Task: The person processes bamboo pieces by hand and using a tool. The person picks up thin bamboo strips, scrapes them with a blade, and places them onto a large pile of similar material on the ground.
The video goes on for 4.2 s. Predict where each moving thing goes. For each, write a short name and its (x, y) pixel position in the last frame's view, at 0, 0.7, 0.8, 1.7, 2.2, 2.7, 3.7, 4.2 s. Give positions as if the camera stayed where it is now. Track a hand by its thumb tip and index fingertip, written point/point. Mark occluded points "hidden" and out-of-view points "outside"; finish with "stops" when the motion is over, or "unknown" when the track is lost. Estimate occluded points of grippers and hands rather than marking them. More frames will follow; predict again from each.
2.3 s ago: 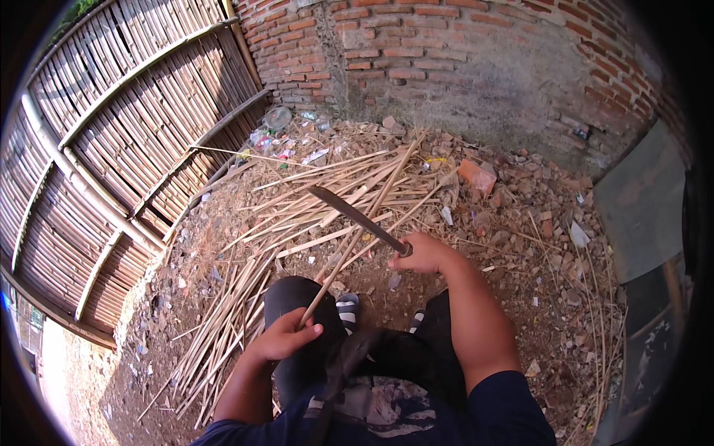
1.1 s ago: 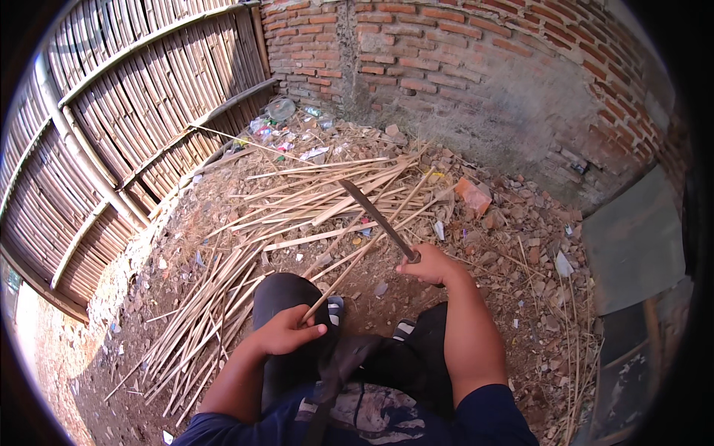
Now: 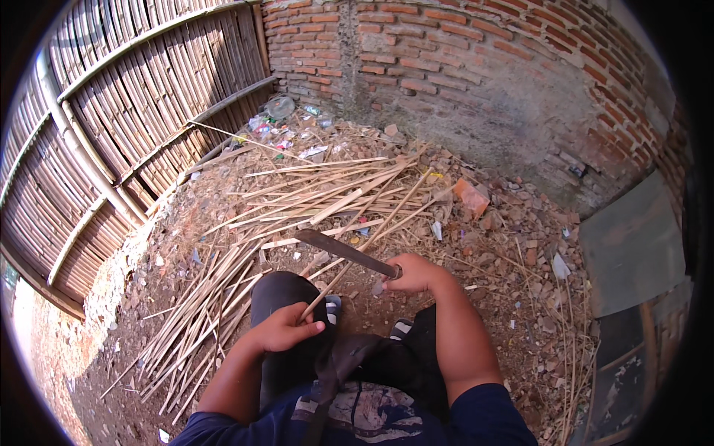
long-bladed machete: (349, 253) (342, 257) (346, 256) (357, 242) (362, 233) (349, 246) (345, 244) (363, 236)

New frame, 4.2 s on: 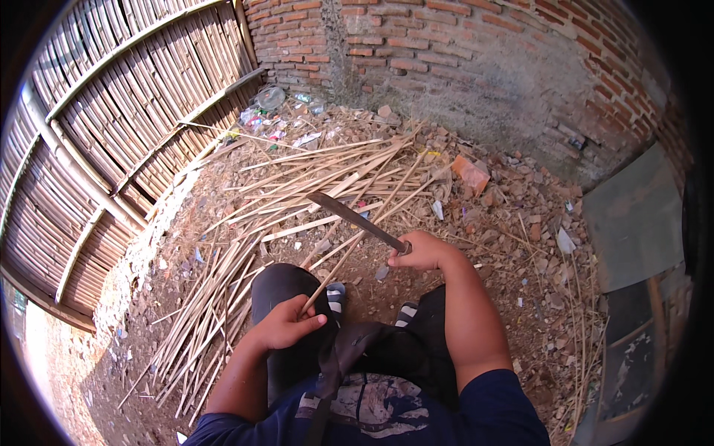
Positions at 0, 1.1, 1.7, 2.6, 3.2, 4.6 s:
long-bladed machete: (359, 221) (339, 234) (342, 240) (344, 240) (339, 241) (354, 224)
right hand: (390, 266)/(396, 260) (379, 279)/(383, 272) (384, 279)/(388, 269) (383, 281)/(383, 270) (382, 282)/(385, 271) (385, 272)/(391, 270)

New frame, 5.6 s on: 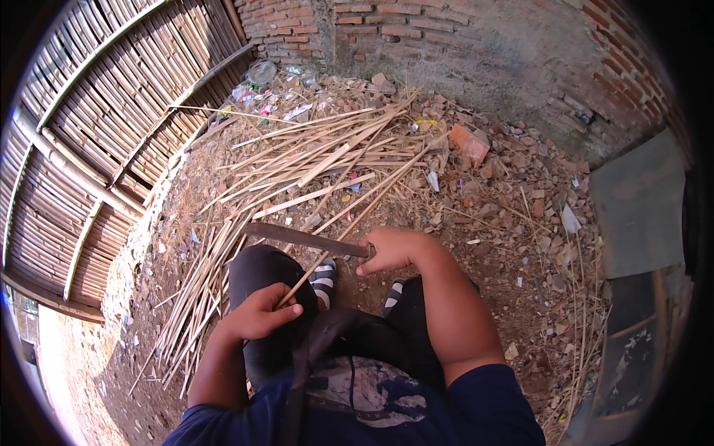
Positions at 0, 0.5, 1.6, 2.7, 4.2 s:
long-bladed machete: (310, 240) (303, 275) (308, 242) (307, 234) (502, 192)
thin bamboo strip: (357, 221) (374, 223) (352, 217) (346, 216) hidden
left hand: (301, 310)/(294, 308) (316, 305)/(313, 307) (301, 312)/(292, 310) (300, 304)/(291, 301) (298, 203)/(291, 187)
right hand: (362, 271)/(369, 259) (364, 297)/(369, 280) (359, 276)/(369, 264) (351, 271)/(361, 257) (489, 176)/(485, 180)

